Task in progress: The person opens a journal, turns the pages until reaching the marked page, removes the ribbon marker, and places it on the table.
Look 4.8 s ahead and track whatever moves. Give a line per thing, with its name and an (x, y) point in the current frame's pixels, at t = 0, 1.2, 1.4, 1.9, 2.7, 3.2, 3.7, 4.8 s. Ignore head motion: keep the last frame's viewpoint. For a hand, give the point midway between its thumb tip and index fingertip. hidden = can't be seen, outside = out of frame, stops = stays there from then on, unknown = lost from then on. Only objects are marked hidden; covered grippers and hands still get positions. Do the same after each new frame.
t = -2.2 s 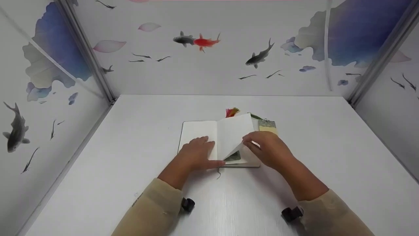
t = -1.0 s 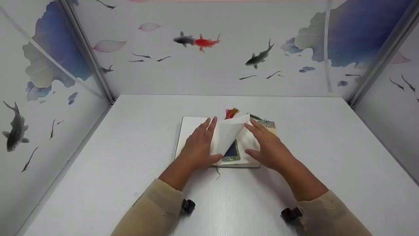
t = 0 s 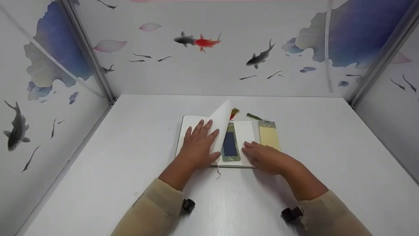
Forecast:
green and navy tasseled bookmark: (230, 142) (230, 142) (230, 142) (226, 140) (241, 142) (245, 142) (246, 141) (275, 128)
right hand: (248, 154) (247, 153) (243, 150) (222, 143) (236, 146) (240, 141) (248, 139) (285, 124)

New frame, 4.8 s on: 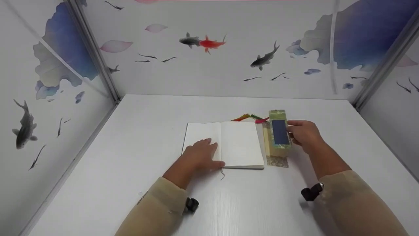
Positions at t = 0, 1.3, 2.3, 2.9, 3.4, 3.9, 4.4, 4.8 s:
green and navy tasseled bookmark: (280, 129) (294, 144) stops
right hand: (289, 126) (301, 136) (255, 141) (249, 154) (250, 157) (252, 163) (253, 162) (255, 153)

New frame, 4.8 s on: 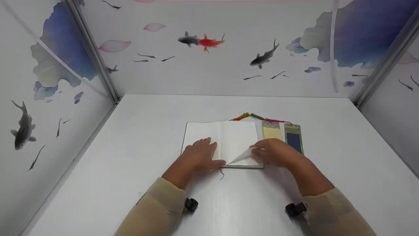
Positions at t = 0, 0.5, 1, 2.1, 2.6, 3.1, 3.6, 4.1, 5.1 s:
left hand: (223, 152) (224, 154) (224, 153) (223, 135) (227, 142) (223, 143) (220, 149) unknown
right hand: (255, 152) (253, 147) (254, 138) (251, 155) (250, 155) (251, 156) (252, 158) (253, 161) (254, 152)

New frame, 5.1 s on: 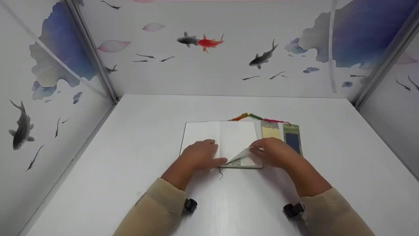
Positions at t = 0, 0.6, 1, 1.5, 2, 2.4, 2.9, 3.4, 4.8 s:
cream bookmark with gold tassel: (236, 162) (236, 162) (236, 162) (236, 162) (236, 162) (236, 162) (236, 162) (236, 162) (230, 144)
left hand: (223, 154) (224, 157) (224, 156) (225, 149) (224, 141) (222, 132) (223, 139) (219, 150) (219, 154)
right hand: (253, 152) (250, 144) (247, 140) (249, 136) (250, 152) (250, 154) (250, 154) (250, 154) (230, 146)

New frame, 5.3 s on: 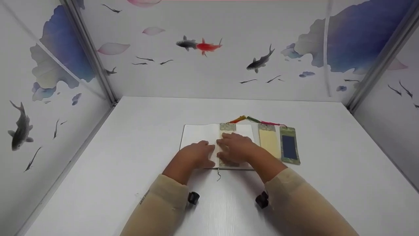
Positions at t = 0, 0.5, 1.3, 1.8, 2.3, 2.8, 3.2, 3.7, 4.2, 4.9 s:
cream bookmark with gold tassel: (228, 144) (242, 146) (245, 146) (245, 145) (245, 145) (262, 134) (289, 132) (311, 141) (310, 149) (307, 150)
right hand: (221, 148) (234, 149) (238, 148) (246, 142) (256, 139) (273, 128) (302, 128) (323, 136) (323, 144) (285, 130)

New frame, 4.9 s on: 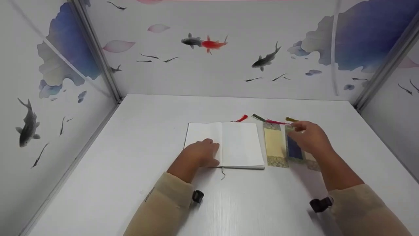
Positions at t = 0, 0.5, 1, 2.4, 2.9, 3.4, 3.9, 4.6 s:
left hand: (220, 153) (221, 154) (220, 153) (222, 154) (223, 153) (224, 153) (224, 153) (230, 151)
right hand: (290, 129) (261, 133) (250, 150) (254, 163) (254, 163) (254, 157) (255, 153) (248, 139)

